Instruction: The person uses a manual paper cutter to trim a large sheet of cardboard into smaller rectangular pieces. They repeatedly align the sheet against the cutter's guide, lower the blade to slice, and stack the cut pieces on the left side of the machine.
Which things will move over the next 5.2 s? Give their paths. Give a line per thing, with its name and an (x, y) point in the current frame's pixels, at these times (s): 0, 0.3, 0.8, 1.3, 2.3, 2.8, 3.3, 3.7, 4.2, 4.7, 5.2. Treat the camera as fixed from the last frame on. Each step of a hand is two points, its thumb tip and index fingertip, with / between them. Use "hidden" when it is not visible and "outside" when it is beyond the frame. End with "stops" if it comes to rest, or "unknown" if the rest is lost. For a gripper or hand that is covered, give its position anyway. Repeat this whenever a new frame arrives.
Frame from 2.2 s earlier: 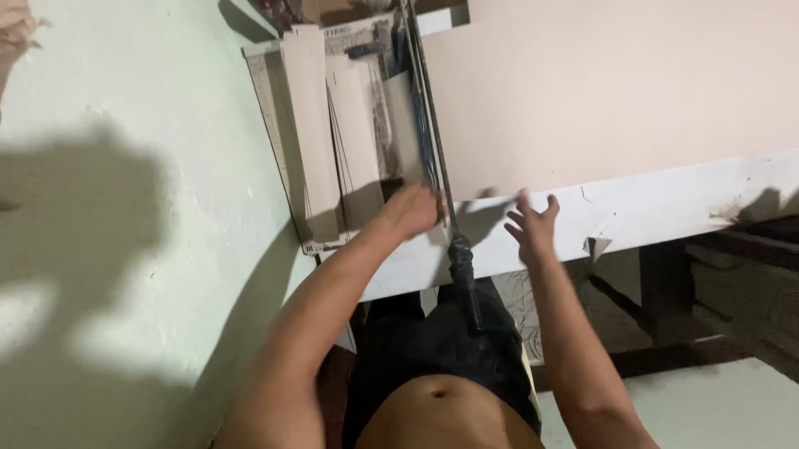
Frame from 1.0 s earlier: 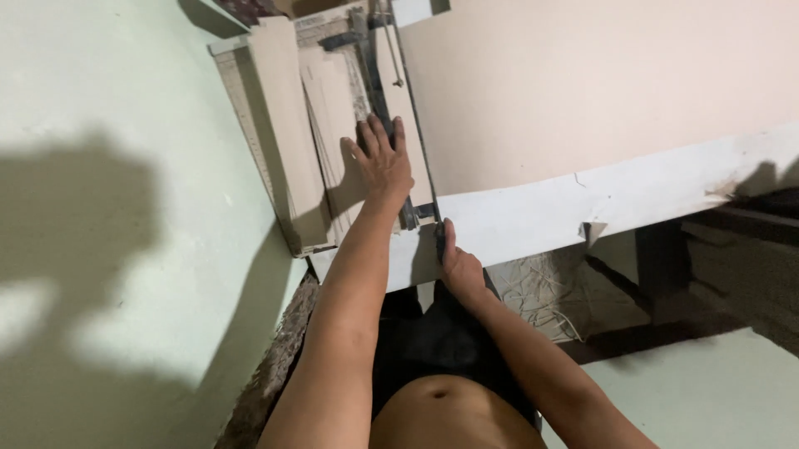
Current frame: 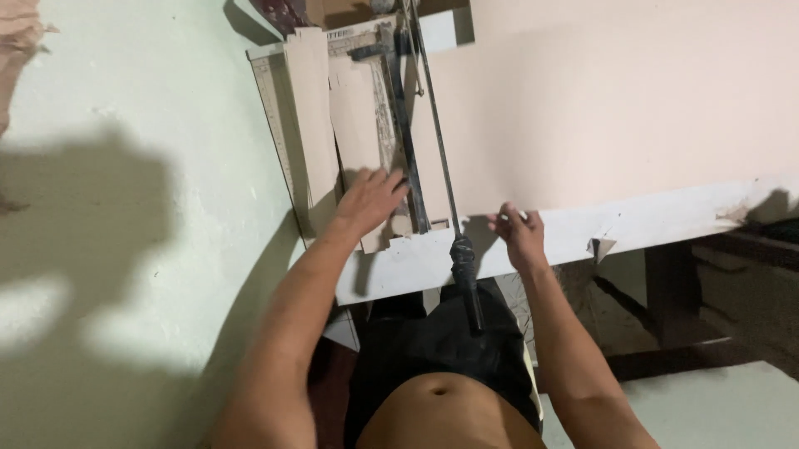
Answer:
large beige cardboard sheet: (612, 115) (606, 111) (624, 103) (624, 103) (624, 103) (624, 103) (622, 118) (601, 109) (609, 106) (609, 106) (589, 124)
cut cardboard strip: hidden hidden (421, 119) (417, 137) (360, 135) (360, 135) hidden hidden hidden hidden hidden
cut cardboard strip: hidden hidden hidden hidden hidden (428, 121) (365, 146) (357, 149) (357, 149) hidden hidden
cut cardboard strip: hidden hidden hidden hidden hidden hidden hidden hidden (421, 120) (418, 141) (362, 142)
left hand: (385, 203)/(401, 190) (428, 186)/(420, 133) (423, 187)/(417, 130) (435, 201)/(424, 208) (426, 188)/(417, 132) (432, 176)/(435, 134) (384, 215)/(386, 215) (437, 184)/(420, 133) (422, 184)/(418, 130) (421, 178)/(435, 175) (405, 209)/(416, 183)
right hand: (508, 205)/(512, 205) (506, 190)/(503, 196) (460, 266)/(463, 227) (511, 199)/(543, 199) (464, 253)/(485, 203) (452, 284)/(485, 234) (540, 200)/(547, 207) (505, 195)/(508, 190) (451, 273)/(467, 233) (483, 240)/(496, 222) (513, 207)/(522, 212)

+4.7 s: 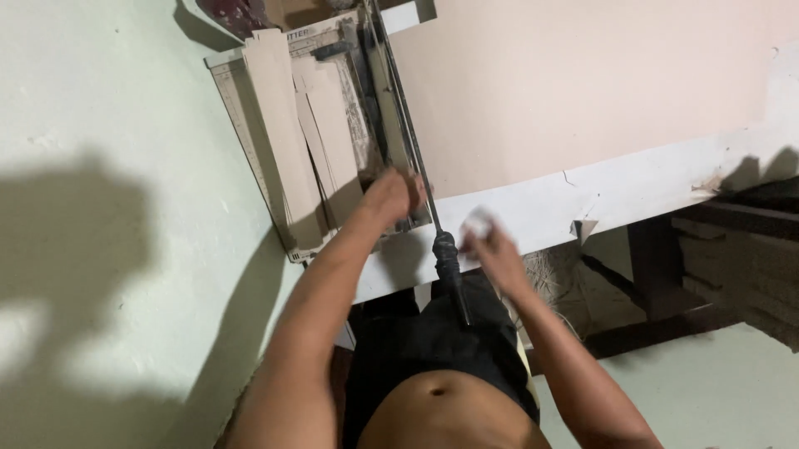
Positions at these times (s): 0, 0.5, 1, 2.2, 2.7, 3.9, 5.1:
large beige cardboard sheet: (584, 82) (564, 101) (554, 90) (564, 104) (551, 89) (539, 105) (543, 86)
cut cardboard strip: (393, 131) (334, 138) (330, 129) hidden hidden hidden hidden
left hand: (400, 169)/(413, 165) (384, 202)/(393, 175) (404, 177)/(388, 120) (367, 195)/(383, 180) (405, 179)/(389, 118) (382, 182)/(388, 165) (403, 175)/(388, 115)
right hand: (465, 229)/(477, 209) (495, 191)/(504, 195) (467, 194)/(469, 193) (497, 194)/(507, 201) (462, 191)/(463, 192) (495, 193)/(500, 189) (435, 277)/(454, 225)

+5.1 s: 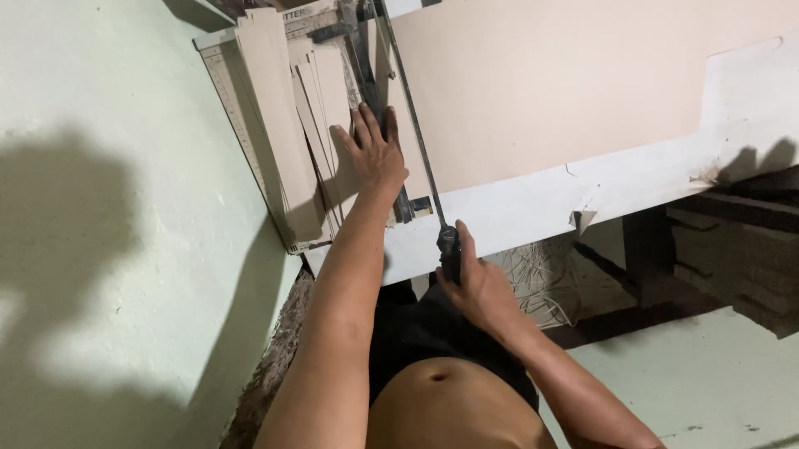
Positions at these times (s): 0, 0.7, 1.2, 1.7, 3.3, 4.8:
large beige cardboard sheet: (549, 81) (549, 81) (549, 81) (559, 72) (577, 121) (535, 93)
cut cardboard strip: hidden (391, 110) (400, 150) (334, 131) (330, 125) (330, 125)
left hand: (404, 173)/(389, 111) (402, 173)/(387, 110) (434, 218)/(427, 223) (358, 198)/(364, 192) (388, 179)/(376, 154) (406, 176)/(387, 107)
right hand: (439, 278)/(458, 226) (437, 259)/(450, 218) (435, 150)/(435, 139) (484, 167)/(485, 176) unknown

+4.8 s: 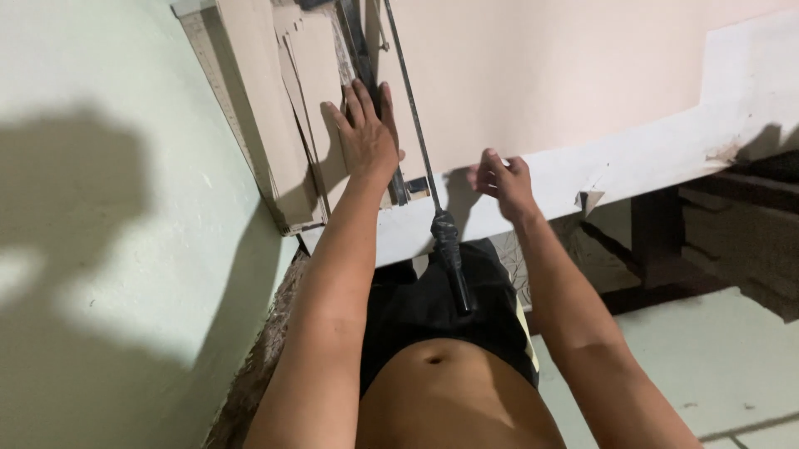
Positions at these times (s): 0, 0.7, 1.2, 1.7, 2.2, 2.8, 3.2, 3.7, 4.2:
large beige cardboard sheet: (543, 65) (551, 57) (557, 70) (540, 54) (538, 57) (549, 50) (549, 50) (524, 81) (525, 64)
paper cutter blade arm with black handle: (443, 226) (443, 226) (443, 226) (443, 226) (443, 226) (438, 208) (446, 225) stops
cut cardboard strip: hidden (393, 86) (365, 101) (329, 120) (313, 113) (313, 113) (313, 113) (313, 113) hidden
cut cardboard strip: hidden hidden hidden hidden hidden (396, 80) (387, 102) hidden hidden
left hand: (405, 156)/(384, 81) (406, 153)/(397, 94) (345, 186)/(342, 197) (355, 209)/(356, 210) (410, 153)/(389, 93) (403, 159)/(385, 89) (415, 182)/(416, 191) (367, 162)/(355, 124) (411, 151)/(390, 93)
right hand: (485, 155)/(484, 170) (433, 262)/(462, 209) (514, 158)/(522, 169) (483, 154)/(481, 159) (481, 151)/(476, 161) (440, 241)/(446, 196) (491, 176)/(514, 166) (488, 180)/(490, 184) (482, 156)/(479, 158)

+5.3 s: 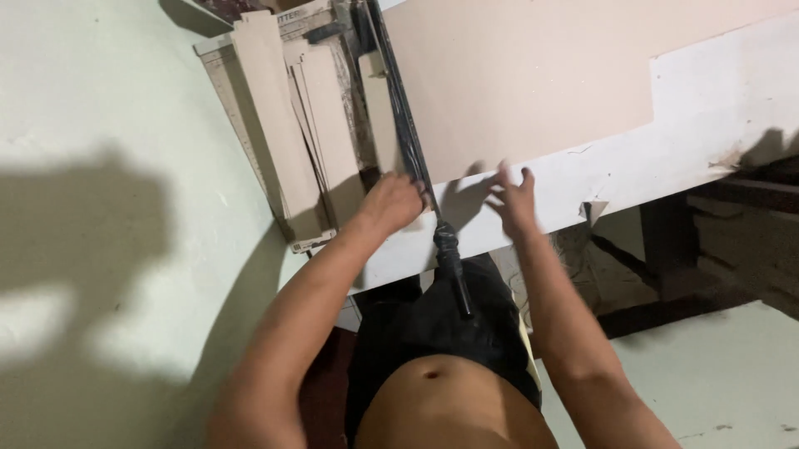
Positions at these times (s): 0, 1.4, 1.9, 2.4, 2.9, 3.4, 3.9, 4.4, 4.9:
large beige cardboard sheet: (524, 75) (524, 75) (505, 91) (495, 81) (495, 81) (501, 79) (490, 81) stops
cut cardboard strip: (381, 122) (325, 131) hidden hidden hidden hidden hidden hidden hidden
cut cardboard strip: hidden (394, 109) (330, 132) (325, 124) (325, 124) hidden hidden hidden hidden
cut cardboard strip: hidden hidden hidden hidden (394, 105) (348, 128) (340, 113) stops
cut cardboard strip: hidden hidden hidden hidden hidden hidden hidden (389, 101) (394, 118)
left hand: (410, 202)/(405, 212) (405, 175)/(414, 136) (363, 188)/(376, 173) (404, 173)/(389, 115) (405, 172)/(391, 115) (374, 211)/(376, 215) (411, 169)/(392, 113) (406, 172)/(390, 112) (418, 182)/(413, 182)
right hand: (500, 164)/(518, 167) (449, 243)/(462, 214) (492, 173)/(495, 182) (455, 184)/(460, 194) (434, 255)/(450, 214) (514, 155)/(515, 166) (475, 169)/(471, 180) (441, 254)/(447, 212) (473, 215)/(470, 207)

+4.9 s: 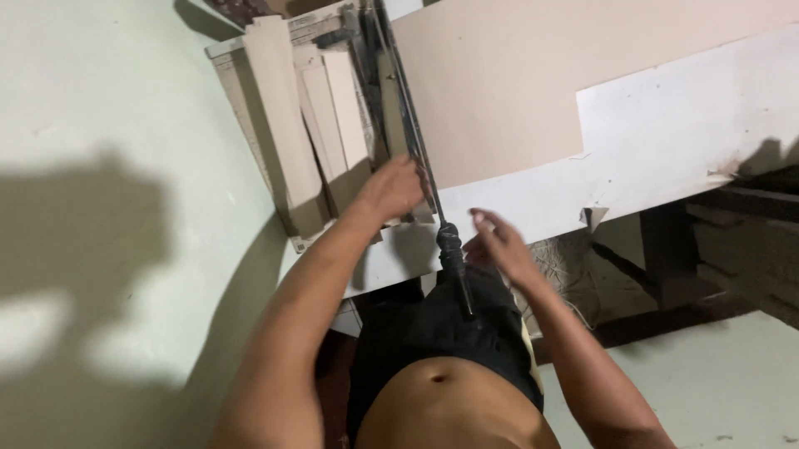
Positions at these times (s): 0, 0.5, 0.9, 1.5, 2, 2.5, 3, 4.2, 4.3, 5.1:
large beige cardboard sheet: (489, 87) (490, 93) (473, 98) (475, 92) (475, 92) (476, 108) (460, 103) (447, 110) (447, 100) (458, 99)
cut cardboard strip: (396, 125) (344, 125) (331, 125) (331, 125) (331, 125) hidden hidden hidden hidden hidden
cut cardboard strip: hidden hidden hidden hidden (400, 113) (337, 137) (334, 130) hidden hidden hidden
left hand: (418, 187)/(413, 187) (356, 172)/(375, 159) (373, 165)/(384, 147) (406, 176)/(386, 124) (412, 165)/(405, 145) (364, 200)/(379, 190) (410, 177)/(390, 130) (388, 184)/(389, 165) (400, 174)/(392, 141) (409, 176)/(394, 118)
right hand: (472, 219)/(469, 212) (504, 161)/(509, 178) (468, 178)/(464, 185) (436, 264)/(457, 216) (452, 257)/(466, 223) (490, 184)/(498, 196) (451, 207)/(455, 204) (471, 186)/(471, 198) (469, 179)/(465, 190) (436, 258)/(452, 219)

